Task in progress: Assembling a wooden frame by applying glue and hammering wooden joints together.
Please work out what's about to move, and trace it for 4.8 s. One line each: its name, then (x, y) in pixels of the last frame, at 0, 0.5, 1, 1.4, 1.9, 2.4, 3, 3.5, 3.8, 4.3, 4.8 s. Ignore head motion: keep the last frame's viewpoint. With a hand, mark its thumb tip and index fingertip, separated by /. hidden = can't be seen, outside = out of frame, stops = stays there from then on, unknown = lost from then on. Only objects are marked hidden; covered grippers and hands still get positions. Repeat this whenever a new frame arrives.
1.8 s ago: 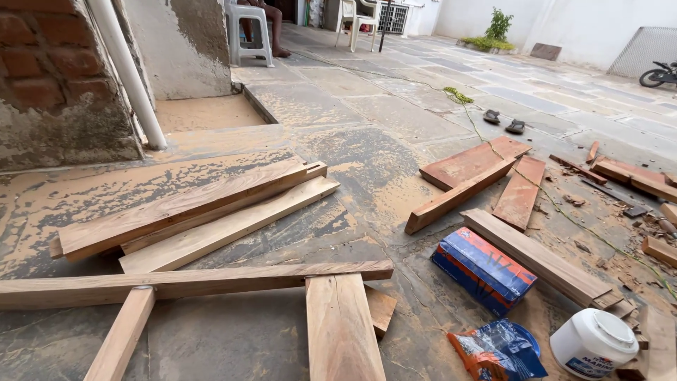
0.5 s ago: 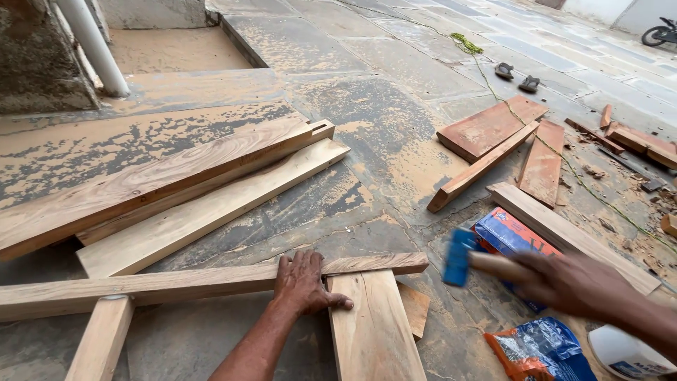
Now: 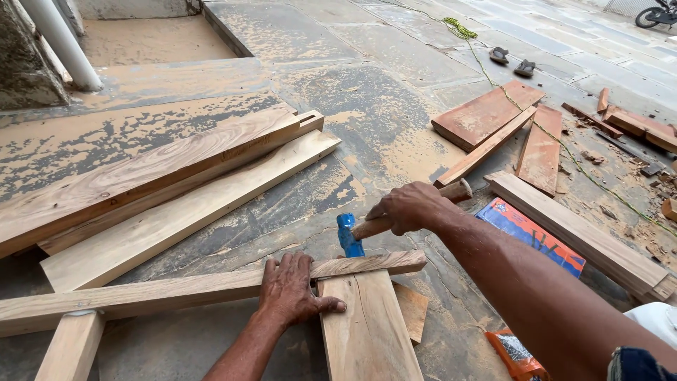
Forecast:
blue-headed hammer with wooden handle: (372, 226) (374, 229) (394, 327) (351, 340) (298, 356) (333, 314) (392, 240) outside stops
blue and orange plastic packet of nails: (516, 352) (516, 352) (516, 352) (516, 352) (516, 352) (516, 352) (516, 352) (516, 352) (516, 352) (558, 376) (535, 372)
left hand: (348, 317)/(309, 270) (344, 315)/(307, 268) (328, 311)/(309, 270) (332, 308)/(310, 269) (333, 304)/(311, 266) (335, 307)/(312, 270) (336, 304)/(314, 270) (338, 310)/(316, 271) (332, 308)/(310, 272) stops
right hand: (400, 226)/(371, 218) (401, 226)/(375, 213) outside/(418, 362) unknown

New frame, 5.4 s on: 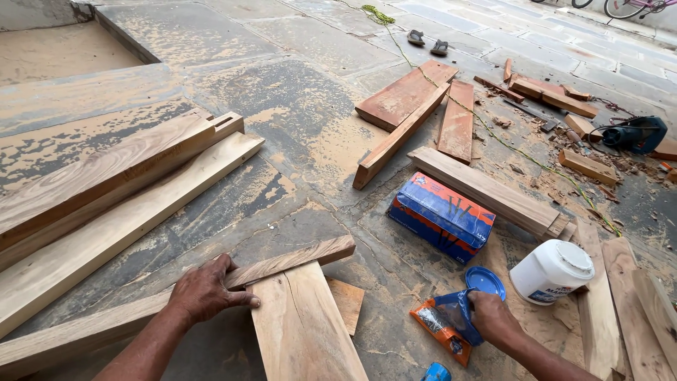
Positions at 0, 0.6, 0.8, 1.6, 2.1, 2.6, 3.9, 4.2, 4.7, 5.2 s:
blue-headed hammer with wooden handle: (437, 374) (437, 374) hidden hidden hidden hidden (323, 223) (326, 244) (375, 265) (413, 300)
blue and orange plastic packet of nails: (449, 324) (459, 312) stops
small steel nail: hidden (414, 289) (346, 320) (290, 251) (299, 249) (303, 249) (297, 250) (295, 252) (293, 254) (297, 258)
left hand: (260, 303)/(235, 274) (275, 298)/(257, 272) (353, 334)/(351, 301) (283, 254)/(284, 252) (292, 254)/(281, 235) (296, 255)/(283, 240) (296, 255)/(280, 238) (294, 256)/(280, 240) (292, 254)/(284, 229) (275, 250)/(253, 268)
right hand: (465, 309)/(466, 311) (409, 273)/(409, 269) (350, 328)/(351, 329) unknown

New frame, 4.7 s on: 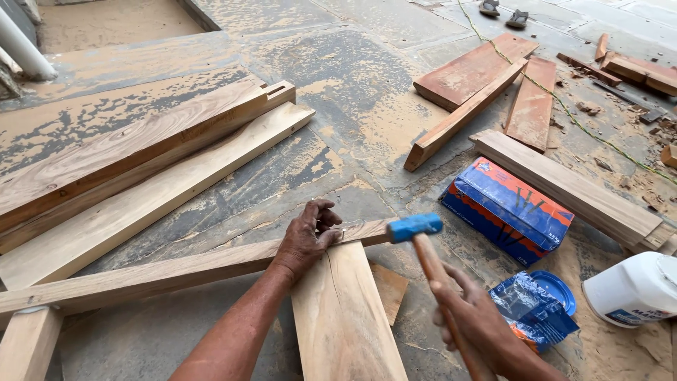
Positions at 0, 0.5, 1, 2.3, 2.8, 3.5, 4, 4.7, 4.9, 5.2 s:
blue-headed hammer with wooden handle: (425, 252) (464, 294) (464, 294) (425, 244) (373, 212) (411, 171) (396, 187) (463, 145) (372, 226) (413, 165)
short reddish wooden block: (389, 290) (396, 292) (346, 223) (333, 212) stops
left hand: (340, 231)/(333, 206) (322, 225)/(299, 241) (311, 227)/(282, 261) (317, 224)/(300, 247) stops
right hand: (432, 286)/(444, 270) (385, 333)/(390, 275) (365, 289)/(389, 258) (427, 299)/(439, 295) (390, 257)/(403, 256) (403, 235)/(417, 227) (397, 238)/(413, 219) (406, 226)/(420, 207) (379, 270)/(391, 251) (399, 231)/(413, 220)

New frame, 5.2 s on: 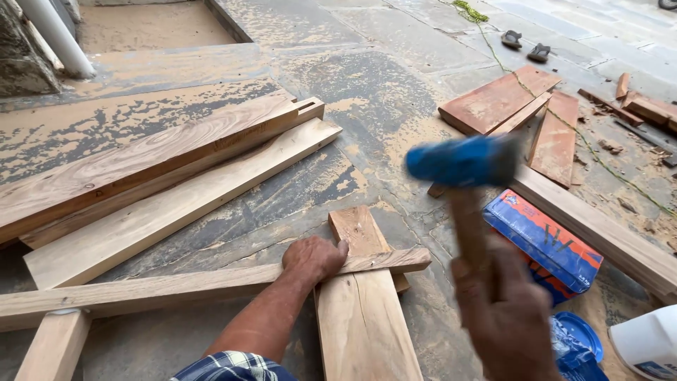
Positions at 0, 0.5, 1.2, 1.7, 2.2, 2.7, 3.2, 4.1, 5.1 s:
blue-headed hammer with wooden handle: (465, 201) (426, 221) (459, 208) (409, 262) outside outside stops
blue and orange plastic packet of nails: (573, 355) (573, 355) (573, 355) (573, 355) (573, 355) (561, 376) outside (518, 377) (518, 377)
left hand: (345, 242)/(325, 264) (346, 241)/(328, 264) (345, 239)/(326, 261) (349, 239)/(327, 258) (344, 230)/(323, 246) (345, 230)/(325, 250) (340, 223)/(326, 241) (357, 253)/(352, 251) (382, 240)/(379, 235)
right hand: (450, 267)/(461, 255) (426, 278)/(438, 282) (438, 264)/(448, 262) (419, 309)/(428, 304) outside (580, 356)/(567, 349) (523, 379)/(534, 370) (533, 346)/(530, 342) (384, 350)/(393, 344)

